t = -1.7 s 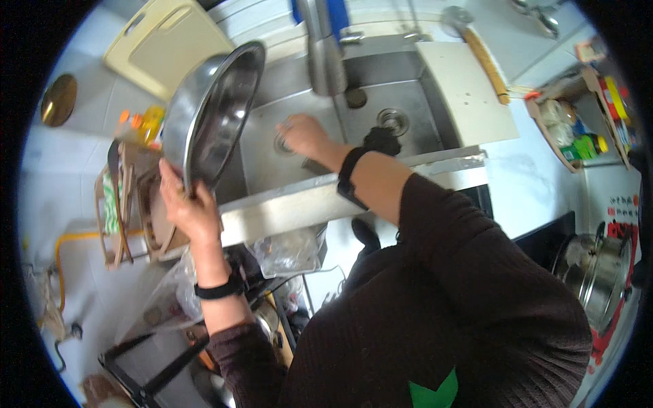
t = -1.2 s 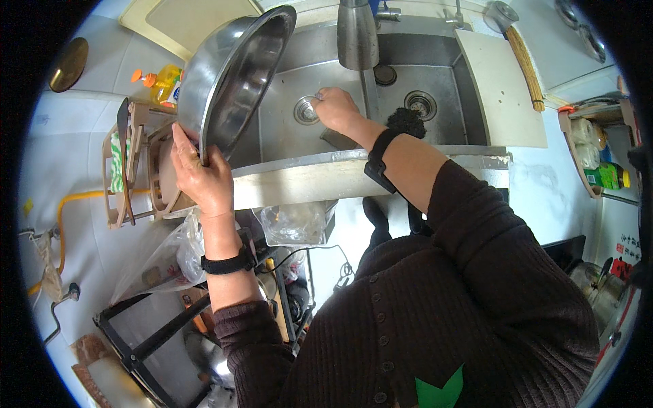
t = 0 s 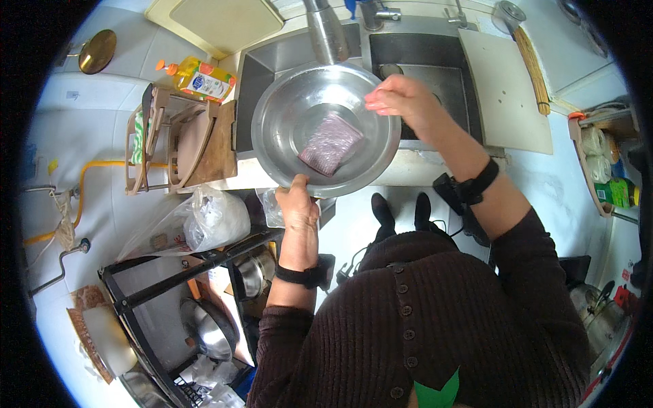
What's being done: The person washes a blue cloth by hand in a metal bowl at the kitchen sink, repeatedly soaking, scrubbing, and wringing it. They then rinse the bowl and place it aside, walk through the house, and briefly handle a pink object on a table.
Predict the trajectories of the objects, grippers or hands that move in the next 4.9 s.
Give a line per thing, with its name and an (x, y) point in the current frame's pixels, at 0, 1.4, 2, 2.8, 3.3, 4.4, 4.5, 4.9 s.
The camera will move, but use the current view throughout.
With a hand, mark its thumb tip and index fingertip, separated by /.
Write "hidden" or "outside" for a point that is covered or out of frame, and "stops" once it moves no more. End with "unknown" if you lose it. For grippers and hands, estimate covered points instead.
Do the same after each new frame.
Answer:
stainless steel bowl: (325, 130) (506, 72) (511, 68) stops
bamboo pot brush: (532, 68) (554, 67) (535, 62) (539, 67) stops
steel wool scrubber: (406, 119) (406, 119) (406, 119) (406, 119) (407, 128) (497, 42) (503, 60) (503, 62)
left hand: (302, 173)/(300, 170) (478, 88)/(475, 87) (464, 98)/(454, 103) (341, 150)/(325, 131) (299, 222)/(290, 215) (320, 211)/(312, 200) (319, 215)/(311, 204) (288, 222)/(288, 224)
right hand: (375, 90)/(371, 96) (562, 112)/(569, 116) (547, 97)/(563, 98) (409, 97)/(407, 90) (409, 126)/(390, 120) (512, 39)/(516, 50) (513, 54)/(516, 61) (458, 44)/(460, 52)

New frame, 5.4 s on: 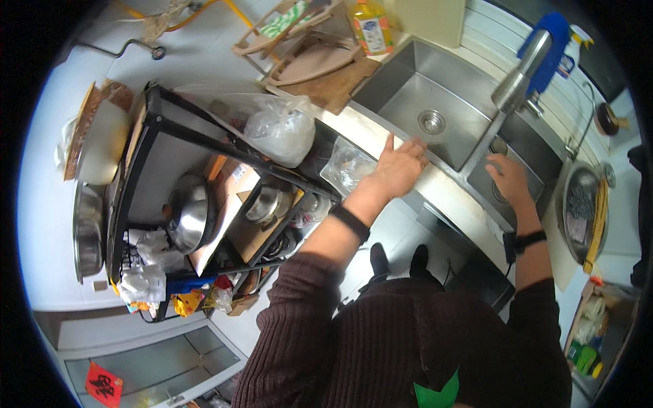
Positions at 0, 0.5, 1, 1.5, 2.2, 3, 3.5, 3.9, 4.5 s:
wooden spatula: (302, 16) (302, 16) (302, 16) (302, 16) (315, 18) (563, 176) (619, 283) (498, 368) outside
left hand: (424, 175)/(426, 153) (330, 216)/(326, 178) (248, 292)/(242, 285) (232, 312)/(230, 309) (248, 259)/(248, 255) (291, 227)/(294, 222) (320, 228)/(323, 224) (355, 238)/(361, 235) (358, 334)/(366, 335)
right hand: (491, 166)/(496, 158) (475, 171)/(472, 144) (331, 199)/(327, 193) (247, 206)/(249, 205) (283, 33)/(284, 39) (524, 236)/(505, 235) (562, 313)/(558, 313) (436, 370)/(431, 363) (294, 389)/(297, 393)

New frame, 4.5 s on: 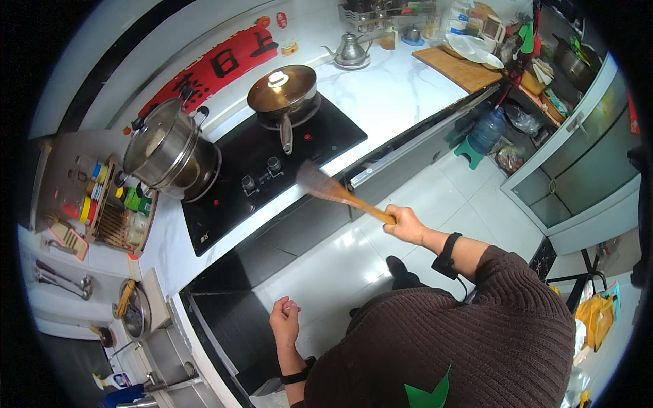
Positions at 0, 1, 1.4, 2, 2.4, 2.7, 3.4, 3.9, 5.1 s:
wooden spatula: (345, 196) (439, 122) (460, 141) (469, 137) (435, 139) (422, 148) (418, 147) hidden hidden
pull-out dish drawer: (408, 153) (408, 153) (401, 150) (444, 162) (452, 180) (456, 177) (442, 170) (432, 139) (451, 131)
left hand: (294, 304)/(289, 298) (380, 194)/(375, 183) (392, 173)/(383, 165) (410, 199)/(406, 195) (427, 218)/(421, 214) (431, 220)/(424, 215) (417, 207)/(411, 202) (396, 184)/(387, 175) (436, 140)/(431, 135)
right hand: (386, 227)/(385, 218) (422, 144)/(425, 148) (471, 177)/(477, 174) (487, 163)/(490, 160) (446, 160)/(449, 157) (424, 163)/(428, 160) (460, 150)/(462, 151) (488, 178)/(488, 176) (501, 261)/(502, 268)

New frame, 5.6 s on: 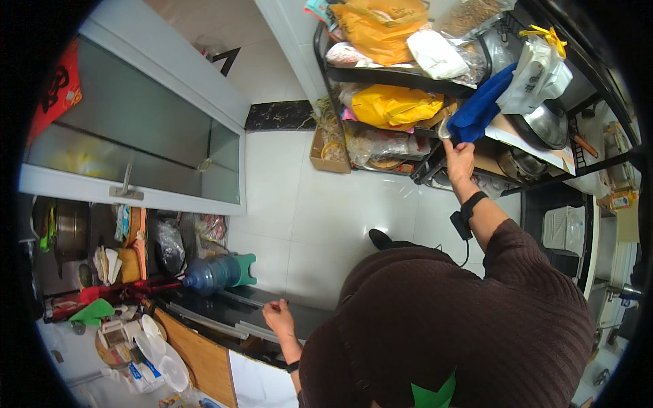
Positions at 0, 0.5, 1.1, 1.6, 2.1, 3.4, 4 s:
blue hand towel: (480, 107) (480, 103) (459, 109) (476, 103) (482, 116) (485, 112) (490, 107)
left hand: (282, 301)/(278, 306) (334, 190)/(326, 186) (446, 87)/(463, 100) (470, 97)/(469, 97) (489, 145)/(475, 101) (443, 70)/(493, 85) (488, 126)/(489, 126)
right hand: (445, 141)/(459, 147) (469, 135)/(474, 142) (473, 101)/(453, 97) (457, 104)/(452, 101) (481, 112)/(469, 102) (492, 102)/(481, 87) (462, 106)/(466, 114)

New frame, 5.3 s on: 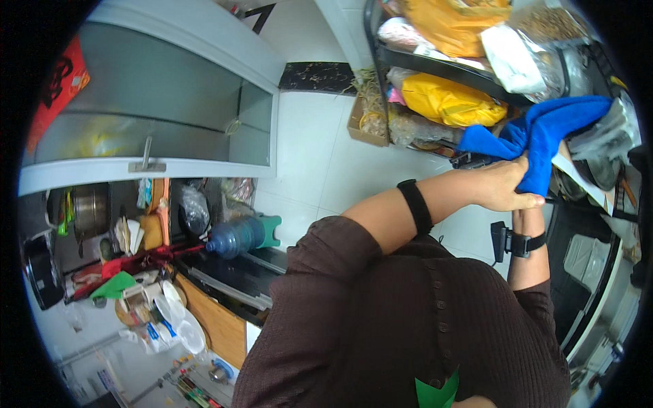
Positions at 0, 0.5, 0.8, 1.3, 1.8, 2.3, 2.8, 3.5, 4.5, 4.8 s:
blue hand towel: (536, 133) (540, 150) (540, 150) (540, 150) (540, 150) (540, 150) (540, 150) hidden hidden hidden
left hand: (537, 205)/(525, 157) (319, 167)/(321, 159) (252, 197)/(253, 193) (238, 176)/(237, 175) (222, 132)/(223, 133) (222, 73)/(224, 73) (241, 47)/(244, 48) (261, 15)/(263, 16) (236, 11)/(234, 16) (226, 16)/(226, 20)
right hand: (542, 130)/(526, 114) (537, 191)/(528, 186) (431, 156)/(430, 158) (328, 94)/(332, 100) (282, 50)/(289, 56) (249, 21)/(250, 20) unknown

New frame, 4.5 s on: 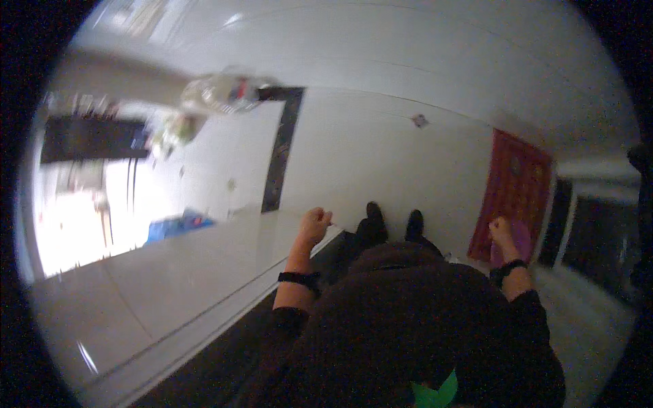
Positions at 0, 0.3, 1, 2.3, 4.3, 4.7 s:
left hand: (329, 214)/(324, 222) (297, 191)/(297, 201) (249, 186)/(254, 198) (156, 175)/(161, 180) unknown
right hand: (487, 223)/(489, 222) (418, 169)/(422, 168) (345, 94)/(347, 92) (204, 108)/(207, 103) (155, 138)/(157, 139) (152, 89)/(153, 89)

